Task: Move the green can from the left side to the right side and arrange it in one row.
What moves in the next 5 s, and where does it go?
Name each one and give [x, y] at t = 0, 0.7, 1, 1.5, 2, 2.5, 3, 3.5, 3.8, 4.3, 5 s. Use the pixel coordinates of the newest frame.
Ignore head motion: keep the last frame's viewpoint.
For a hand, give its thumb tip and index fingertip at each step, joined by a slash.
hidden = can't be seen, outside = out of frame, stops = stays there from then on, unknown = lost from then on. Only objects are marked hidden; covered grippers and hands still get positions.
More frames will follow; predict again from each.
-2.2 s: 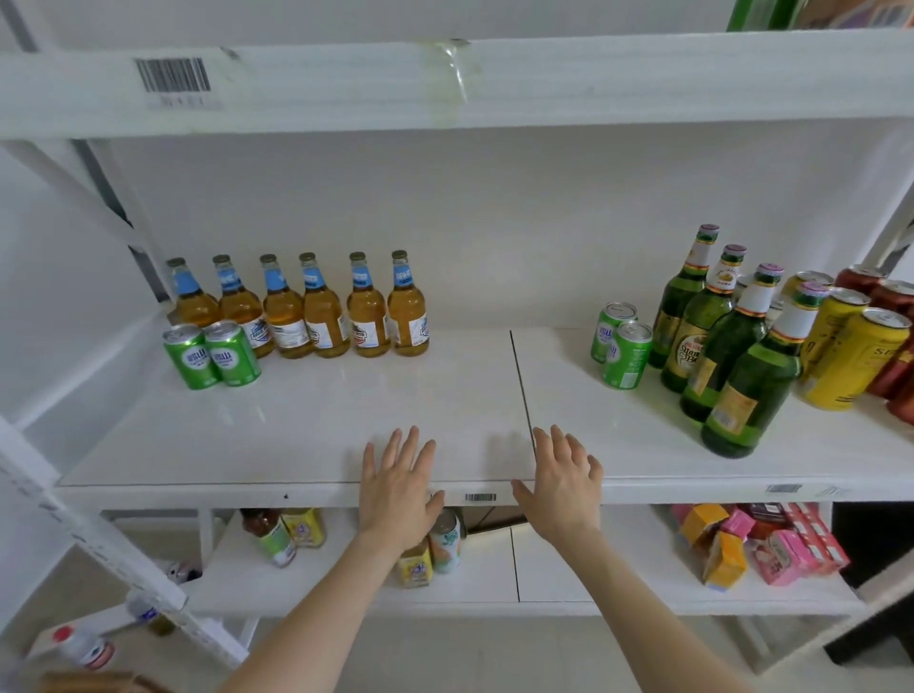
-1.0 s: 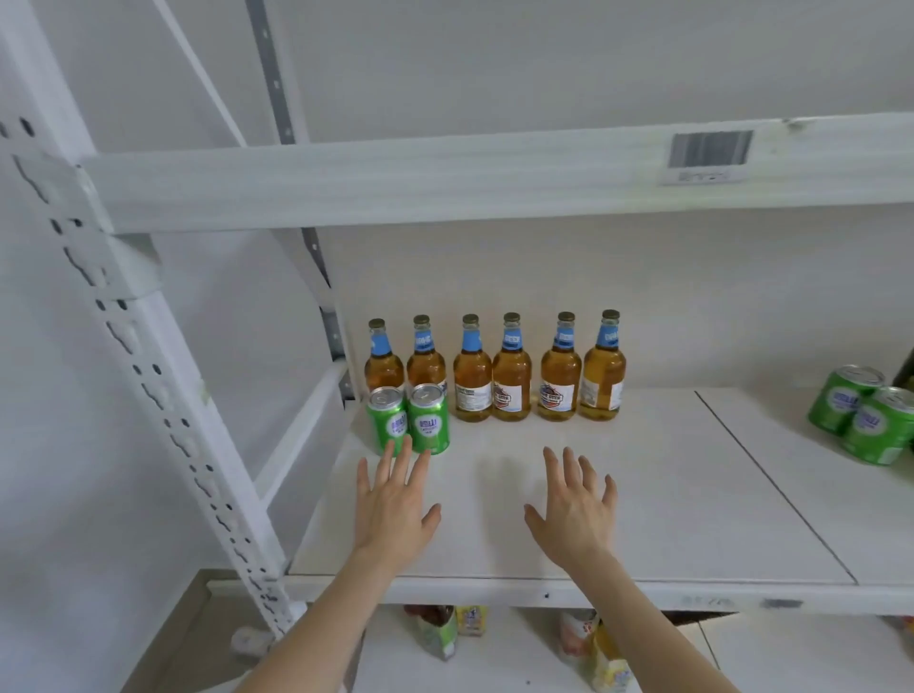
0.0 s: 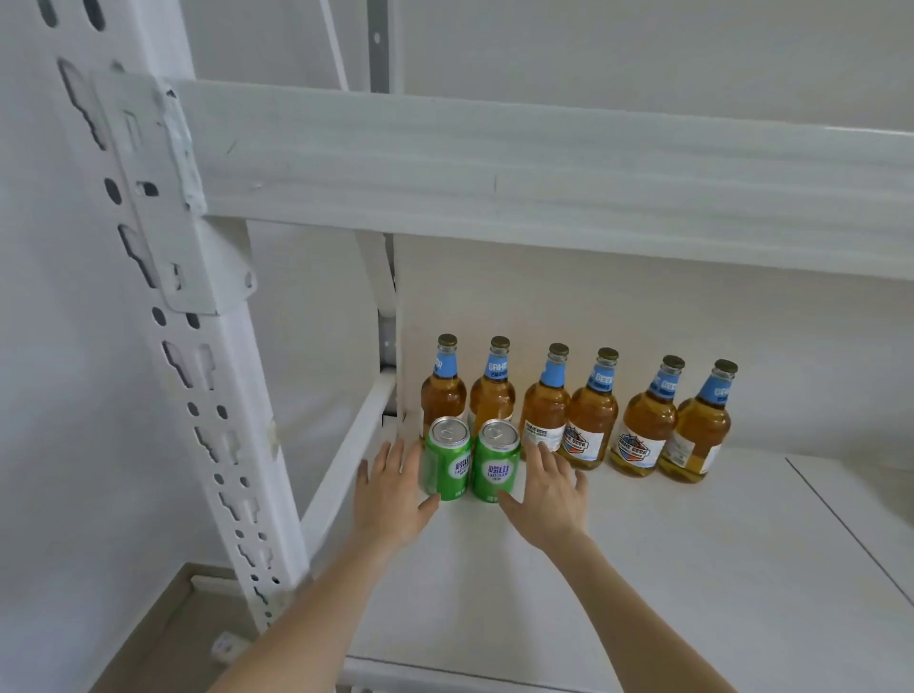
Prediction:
green can: [448, 459] [449, 460] [447, 479] [438, 538] [492, 609] outside outside outside outside outside outside
green can: [496, 460] [496, 461] [503, 479] [525, 542] [604, 627] outside outside outside outside outside outside
left hand: [439, 487]/[415, 436] [464, 487]/[445, 439] [465, 502]/[442, 456] [456, 563]/[436, 513] [513, 637]/[492, 569] outside/[673, 682] outside/[867, 676] outside outside outside outside
right hand: [496, 483]/[529, 432] [482, 466]/[500, 429] [493, 476]/[509, 444] [515, 522]/[533, 503] [594, 601]/[610, 577] outside outside outside outside outside outside

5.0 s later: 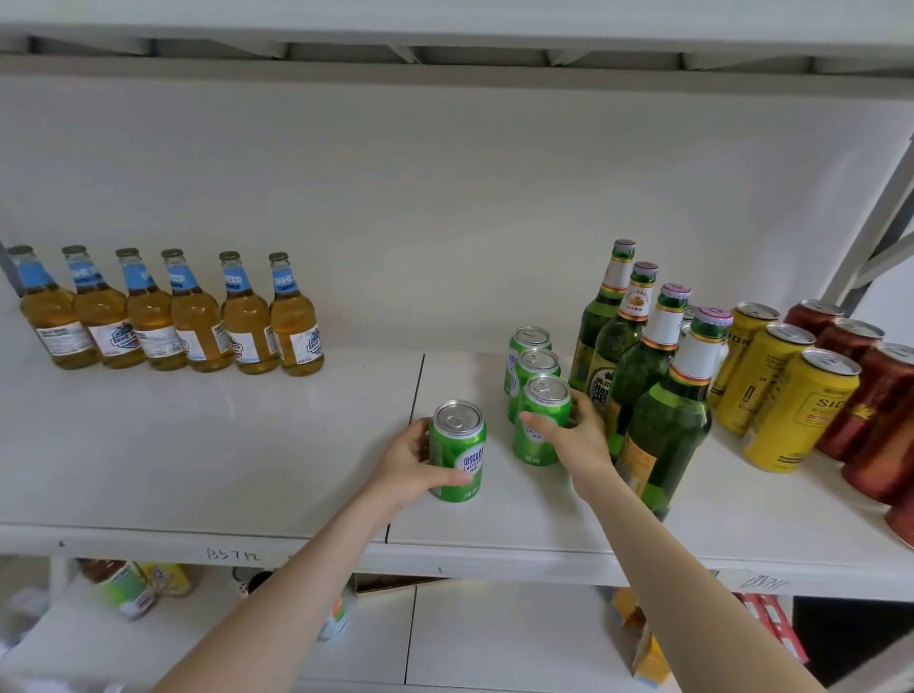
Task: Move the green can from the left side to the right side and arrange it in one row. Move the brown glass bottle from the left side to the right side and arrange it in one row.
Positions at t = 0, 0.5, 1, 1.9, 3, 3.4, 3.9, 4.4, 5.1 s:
green can: [457, 451] [457, 448] [492, 471] [550, 456] [566, 452] stops
left hand: [468, 482]/[453, 432] [454, 502]/[444, 449] [489, 526]/[478, 469] [544, 509]/[530, 461] [381, 546]/[377, 513] [240, 612]/[240, 561] [113, 504]/[131, 441] [176, 418]/[183, 357] [248, 364]/[229, 310]
right hand: [523, 413]/[556, 386] [537, 435]/[583, 422] [496, 479]/[524, 440] [554, 456]/[570, 435] [525, 561]/[557, 514] [396, 647]/[427, 569] [231, 527]/[283, 471] [237, 421]/[276, 367] [276, 340]/[314, 303]

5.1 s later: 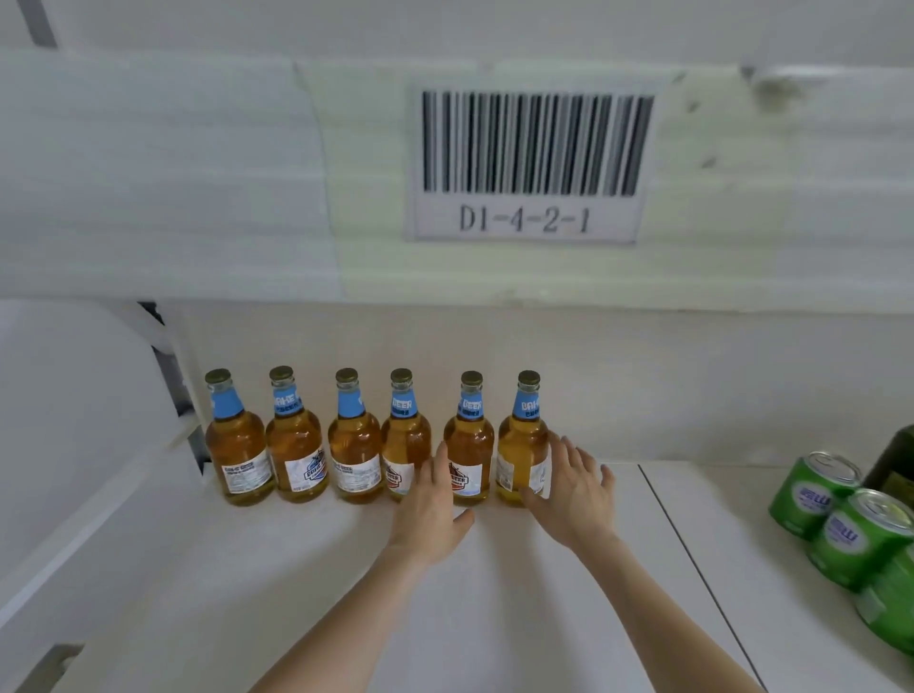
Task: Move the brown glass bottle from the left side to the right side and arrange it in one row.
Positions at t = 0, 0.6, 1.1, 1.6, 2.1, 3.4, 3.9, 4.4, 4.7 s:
brown glass bottle with blue neck label: [521, 446] [522, 449] [537, 476] [547, 539] [586, 638] outside [904, 598] [802, 500] [777, 489]
brown glass bottle with blue neck label: [468, 444] [471, 447] [474, 482] [468, 542] [450, 623] outside [744, 569] [698, 488] [697, 483]
left hand: [477, 503]/[445, 435] [493, 485]/[460, 447] [495, 530]/[468, 477] [498, 603]/[469, 538] outside/[460, 630] outside [784, 638]/[729, 571] [730, 544]/[682, 491] [736, 538]/[673, 481]
right hand: [520, 477]/[552, 426] [507, 458]/[526, 430] [523, 483]/[536, 453] [531, 531]/[548, 505] [578, 613]/[597, 592] outside [879, 583]/[891, 552] [780, 495]/[797, 467] [751, 488]/[775, 458]

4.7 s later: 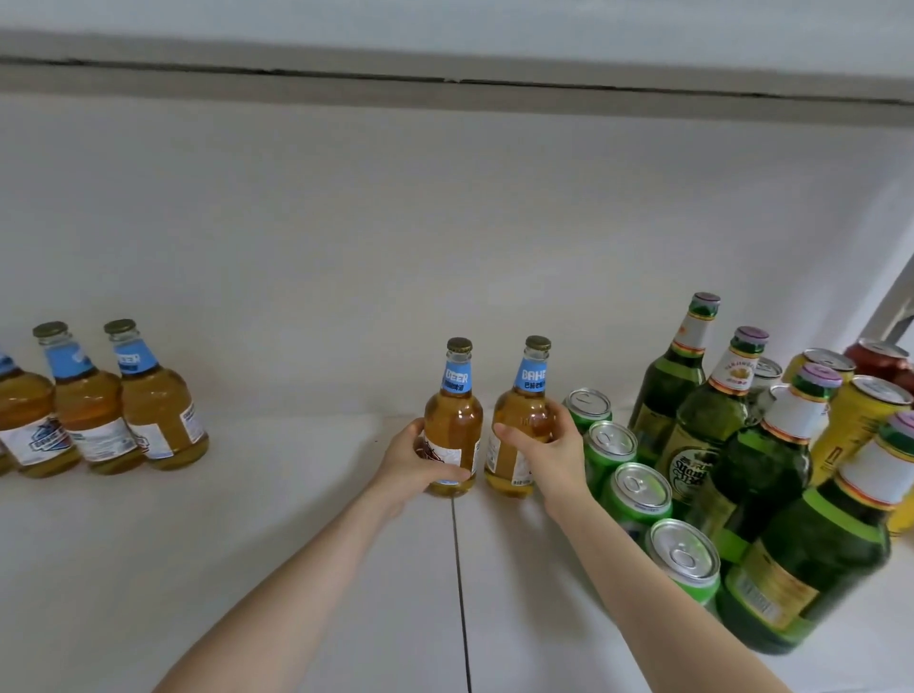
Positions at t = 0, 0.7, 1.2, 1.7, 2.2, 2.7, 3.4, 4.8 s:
brown glass bottle with blue neck label: [451, 426] [450, 413] [458, 413] [471, 408] stops
left hand: [475, 476]/[449, 427] [472, 464]/[449, 418] [473, 469]/[454, 424] [487, 461]/[465, 415] [482, 465]/[463, 420] [402, 506]/[390, 464] outside/[239, 628] outside
right hand: [493, 426]/[533, 396] [497, 427]/[540, 396] [508, 444]/[539, 417] [509, 438]/[536, 413] [513, 440]/[539, 420] [513, 501]/[552, 470] outside/[473, 622] [76, 476]/[156, 419]

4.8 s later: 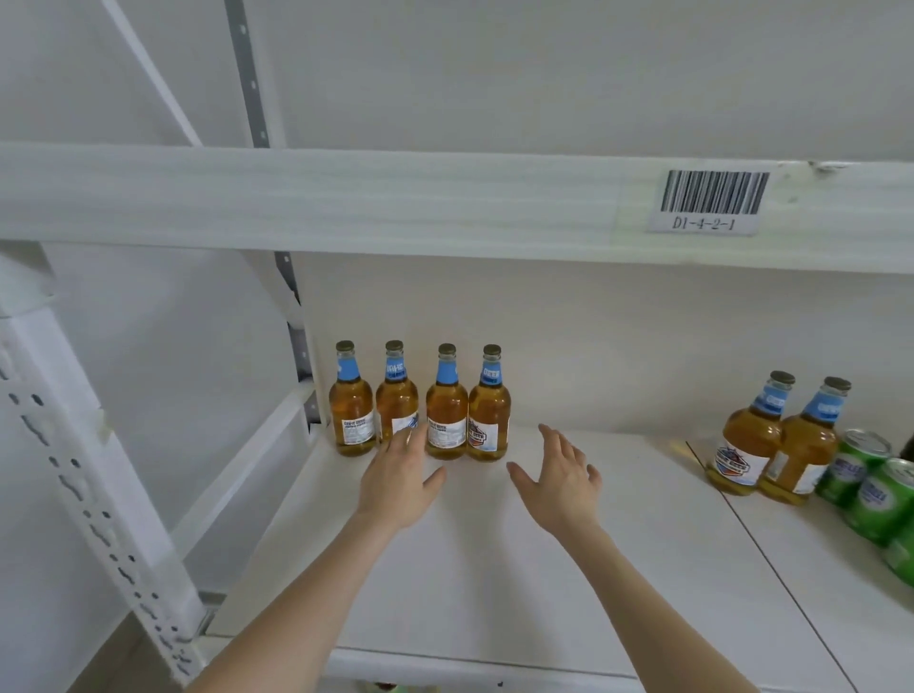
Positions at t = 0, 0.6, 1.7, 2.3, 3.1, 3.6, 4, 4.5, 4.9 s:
brown glass bottle with blue neck label: [488, 409] [487, 410] [509, 440] [526, 493] [615, 643] outside outside outside [886, 501]
brown glass bottle with blue neck label: [447, 409] [447, 408] [447, 445] [425, 493] [436, 600] [625, 674] [758, 635] [787, 536] [773, 493]
left hand: [447, 462]/[424, 415] [461, 443]/[439, 411] [469, 483]/[446, 437] [450, 538]/[431, 488] [457, 674]/[442, 597] outside/[623, 664] outside/[749, 630] [837, 595]/[774, 528] [823, 548]/[752, 485]
right hand: [512, 456]/[545, 421] [487, 386]/[498, 373] [512, 397]/[511, 394] [537, 435]/[533, 439] [643, 566]/[633, 565] [905, 645]/[864, 635] outside outside [893, 447]/[879, 438]

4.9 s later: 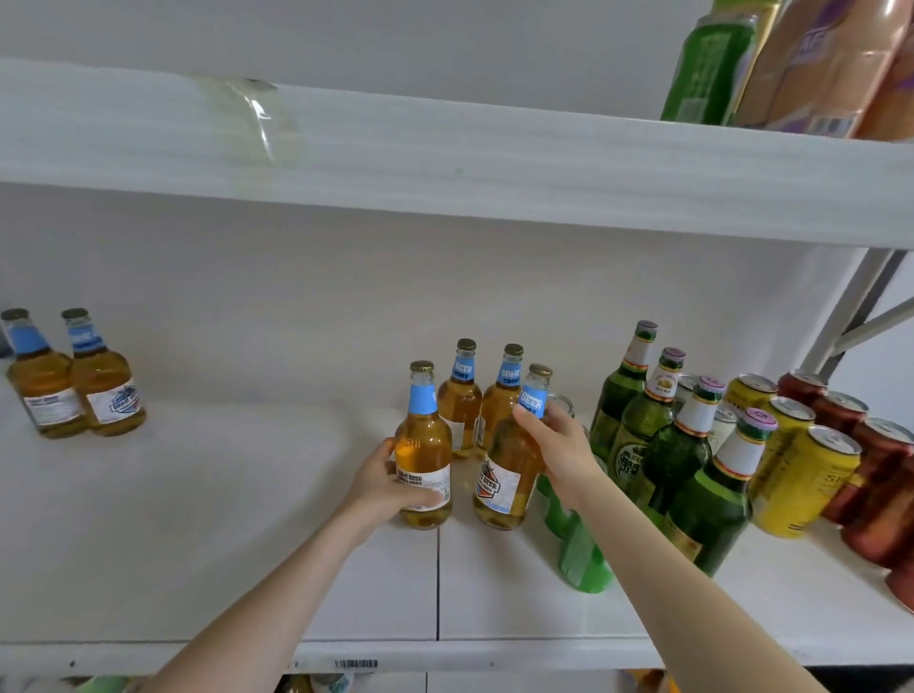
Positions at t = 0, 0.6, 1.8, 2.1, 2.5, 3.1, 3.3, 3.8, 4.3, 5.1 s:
brown glass bottle with blue neck label: [513, 454] [509, 436] [510, 440] [510, 438] [511, 438] [512, 437] [510, 439] [510, 439] [510, 439] hidden
brown glass bottle with blue neck label: [423, 453] [447, 437] [457, 437] stops
left hand: [446, 501]/[421, 447] [463, 478]/[443, 431] [452, 464]/[441, 441] [455, 460]/[443, 441] [456, 462]/[444, 444] [453, 461]/[431, 445] [416, 493]/[400, 461] [276, 578]/[268, 525] [77, 597]/[89, 531] outside
right hand: [512, 403]/[522, 397] [505, 399]/[516, 388] [504, 453]/[532, 440] [505, 450]/[530, 438] [507, 452]/[531, 439] [507, 461]/[530, 456] [493, 486]/[527, 473] [411, 547]/[463, 497] [240, 572]/[309, 513] [98, 458]/[164, 414]

